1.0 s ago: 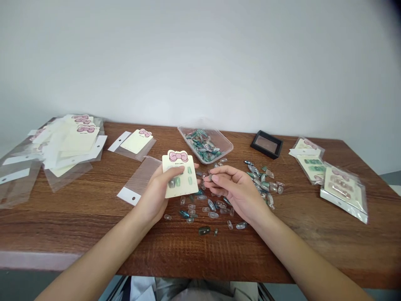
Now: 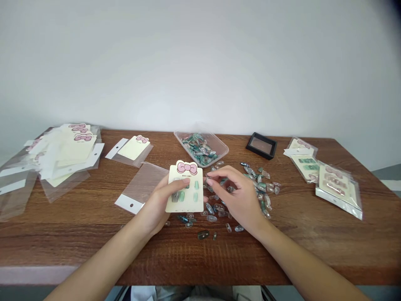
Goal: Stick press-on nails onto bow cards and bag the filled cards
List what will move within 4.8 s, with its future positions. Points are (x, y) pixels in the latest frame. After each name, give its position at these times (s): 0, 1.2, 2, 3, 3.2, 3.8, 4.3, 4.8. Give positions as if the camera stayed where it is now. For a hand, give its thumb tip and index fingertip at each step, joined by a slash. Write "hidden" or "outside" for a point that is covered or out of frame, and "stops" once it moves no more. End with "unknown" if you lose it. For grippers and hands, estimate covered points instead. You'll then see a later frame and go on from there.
cream card with pink bow and green nails: (185, 188) (192, 193) (193, 191) (192, 191) (189, 189) (190, 189) (171, 174) (172, 174)
pale green press-on nail: (206, 180) (201, 191) (200, 190) hidden hidden hidden (174, 169) (175, 169)
left hand: (192, 179)/(195, 169) (191, 178)/(195, 172) (203, 192)/(205, 181) (203, 190)/(206, 180) (200, 188)/(203, 178) (203, 189)/(205, 179) (184, 167)/(183, 157) (183, 166)/(183, 158)
right hand: (211, 181)/(207, 179) (204, 196)/(200, 188) (207, 195)/(198, 187) (206, 197)/(201, 187) (207, 195)/(203, 187) (206, 192)/(201, 186) (204, 198)/(200, 197) (193, 224)/(191, 225)

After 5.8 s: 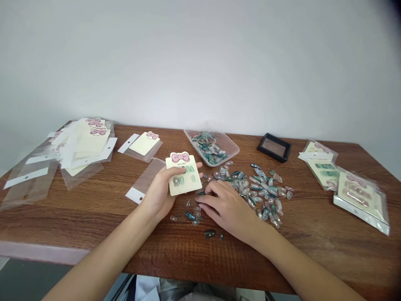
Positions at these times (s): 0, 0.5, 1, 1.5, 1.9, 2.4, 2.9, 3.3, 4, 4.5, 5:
cream card with pink bow and green nails: (184, 174) (182, 173) (181, 173) (181, 173) (183, 175) (190, 179) (202, 188) (202, 189) (194, 178) (184, 170) (184, 171)
pale green press-on nail: (189, 169) (187, 168) (186, 168) (186, 168) (188, 170) (195, 174) (209, 185) (209, 184) (198, 173) (188, 164) (189, 165)
pale green press-on nail: hidden hidden hidden hidden (200, 210) (207, 199) (203, 197) (204, 198) hidden hidden hidden
left hand: (189, 168)/(195, 159) (185, 167)/(193, 161) (184, 165)/(191, 160) (184, 165)/(193, 161) (187, 167)/(195, 162) (194, 175)/(204, 165) (202, 203)/(211, 179) (203, 204)/(211, 179) (205, 185)/(207, 168) (197, 174)/(190, 151) (196, 175)/(196, 159)
right hand: (202, 203)/(198, 201) (202, 203)/(196, 200) (203, 204)/(203, 206) (204, 210)/(200, 207) (203, 211)/(202, 208) (212, 196)/(211, 192) (209, 203)/(207, 197) (208, 202)/(207, 197) (219, 193)/(215, 188) (202, 221)/(200, 222) (205, 220)/(205, 224)

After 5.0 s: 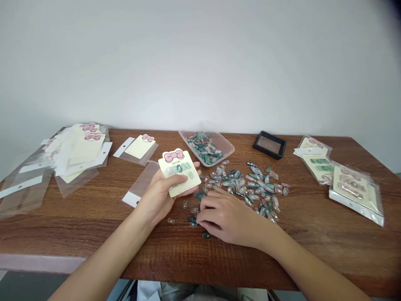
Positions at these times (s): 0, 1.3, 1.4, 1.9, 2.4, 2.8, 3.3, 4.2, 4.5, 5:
cream card with pink bow and green nails: (179, 173) (175, 164) (173, 163) (178, 166) (181, 167) (182, 169) (194, 176) (201, 184) (200, 182) (199, 181)
pale green press-on nail: (184, 166) (180, 160) (178, 159) (183, 162) (186, 164) (187, 164) (198, 171) (208, 182) stops
pale green press-on nail: hidden hidden hidden hidden hidden (219, 194) (215, 188) (208, 194) (207, 194) hidden
left hand: (191, 176)/(191, 160) (184, 168)/(181, 158) (182, 165)/(180, 156) (187, 167)/(185, 157) (190, 169)/(189, 161) (187, 170)/(187, 160) (201, 182)/(198, 165) (214, 193)/(213, 181) (213, 192)/(213, 182) (211, 190)/(211, 181)
right hand: (202, 221)/(203, 224) (222, 180)/(219, 180) (225, 178)/(222, 178) (228, 179)/(229, 180) (222, 191)/(217, 190) (221, 195)/(219, 191) (218, 189)/(217, 184) (211, 196)/(212, 196) (211, 198)/(210, 194) (212, 196)/(211, 191)

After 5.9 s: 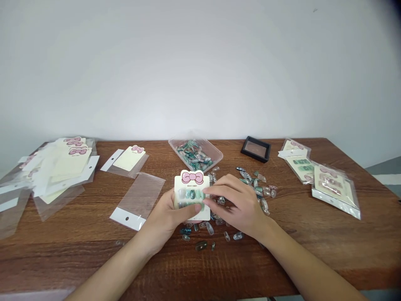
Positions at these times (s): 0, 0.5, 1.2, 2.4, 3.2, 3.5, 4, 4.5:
cream card with pink bow and green nails: (192, 196) (193, 197) (191, 199) (202, 197) (211, 184) (215, 193) (130, 206) (185, 176)
clear plastic bag with white header: (138, 201) (138, 201) (138, 201) (138, 201) (138, 204) (150, 198) hidden (184, 204)
pale green press-on nail: (197, 194) (198, 194) (199, 198) (209, 194) (218, 182) (226, 192) hidden hidden
pale green press-on nail: hidden hidden (192, 209) (199, 205) (210, 190) (214, 202) (129, 235) (183, 189)
pale green press-on nail: hidden hidden (197, 209) (204, 208) (215, 193) (218, 205) (146, 235) (191, 191)
left hand: (202, 205)/(203, 195) (203, 206)/(204, 198) (199, 197)/(203, 194) (191, 204)/(196, 178) (145, 176)/(146, 165) (133, 171)/(135, 162) (100, 150)/(116, 166) (166, 145)/(188, 146)
right hand: (208, 198)/(205, 194) (207, 198)/(205, 195) (206, 201)/(206, 184) (209, 194)/(207, 183) (220, 181)/(213, 170) (227, 191)/(218, 176) unknown

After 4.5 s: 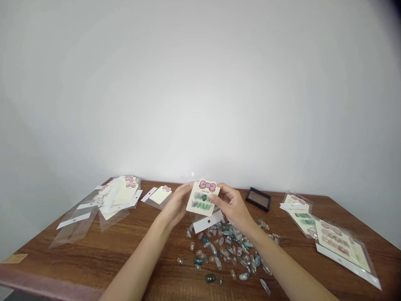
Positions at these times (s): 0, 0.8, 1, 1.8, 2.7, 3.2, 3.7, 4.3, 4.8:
cream card with pink bow and green nails: (203, 198) (213, 184) (214, 183) (205, 187) (211, 183) (211, 186) (210, 189) stops
clear plastic bag with white header: (203, 207) (200, 218) (201, 224) (201, 218) stops
pale green press-on nail: (202, 205) (212, 190) (212, 189) (203, 193) (210, 189) (209, 192) (207, 195) (206, 196) (209, 198)
pale green press-on nail: (206, 207) (215, 192) (214, 190) (205, 195) (212, 190) (211, 194) (210, 196) stops
left hand: (196, 182)/(205, 185) (201, 198)/(205, 200) (203, 201)/(206, 202) (209, 205)/(209, 205) (209, 209)/(207, 204) (209, 210)/(208, 203) (209, 210)/(210, 202) stops
right hand: (209, 197)/(207, 194) (218, 180)/(216, 178) (219, 179)/(217, 178) (212, 187)/(211, 184) (217, 182)/(218, 182) (216, 184)/(218, 186) (215, 190)/(217, 189) (215, 192)/(216, 192) (215, 188)/(215, 189)

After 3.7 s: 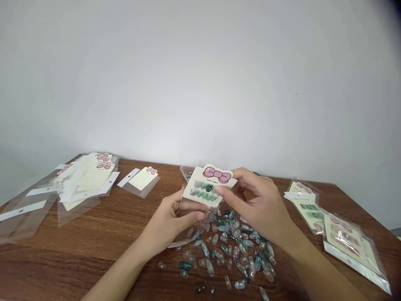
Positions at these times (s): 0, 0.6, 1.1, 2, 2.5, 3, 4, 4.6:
cream card with pink bow and green nails: (209, 186) (208, 192) (208, 188) (203, 204) (201, 216) (201, 226) (201, 183) (200, 185)
clear plastic bag with white header: (191, 223) (191, 222) (191, 225) (193, 229) (194, 233) (197, 233) (195, 187) (195, 189)
pale green press-on nail: (204, 196) (203, 199) (206, 199) hidden hidden (198, 234) (198, 191) (197, 193)
pale green press-on nail: (209, 197) (208, 201) (211, 200) hidden hidden (203, 236) (202, 189) (200, 195)
left hand: (206, 215)/(207, 200) (207, 213)/(207, 197) (209, 217)/(210, 197) (205, 217)/(207, 196) (210, 219)/(209, 206) (211, 219)/(211, 205) (190, 190)/(196, 188) (190, 191)/(197, 190)
right hand: (218, 189)/(219, 186) (218, 194)/(218, 191) (218, 186)/(216, 183) (212, 196)/(216, 201) (212, 198)/(214, 207) (213, 204)/(215, 218) (222, 171)/(214, 173) (221, 173)/(214, 173)

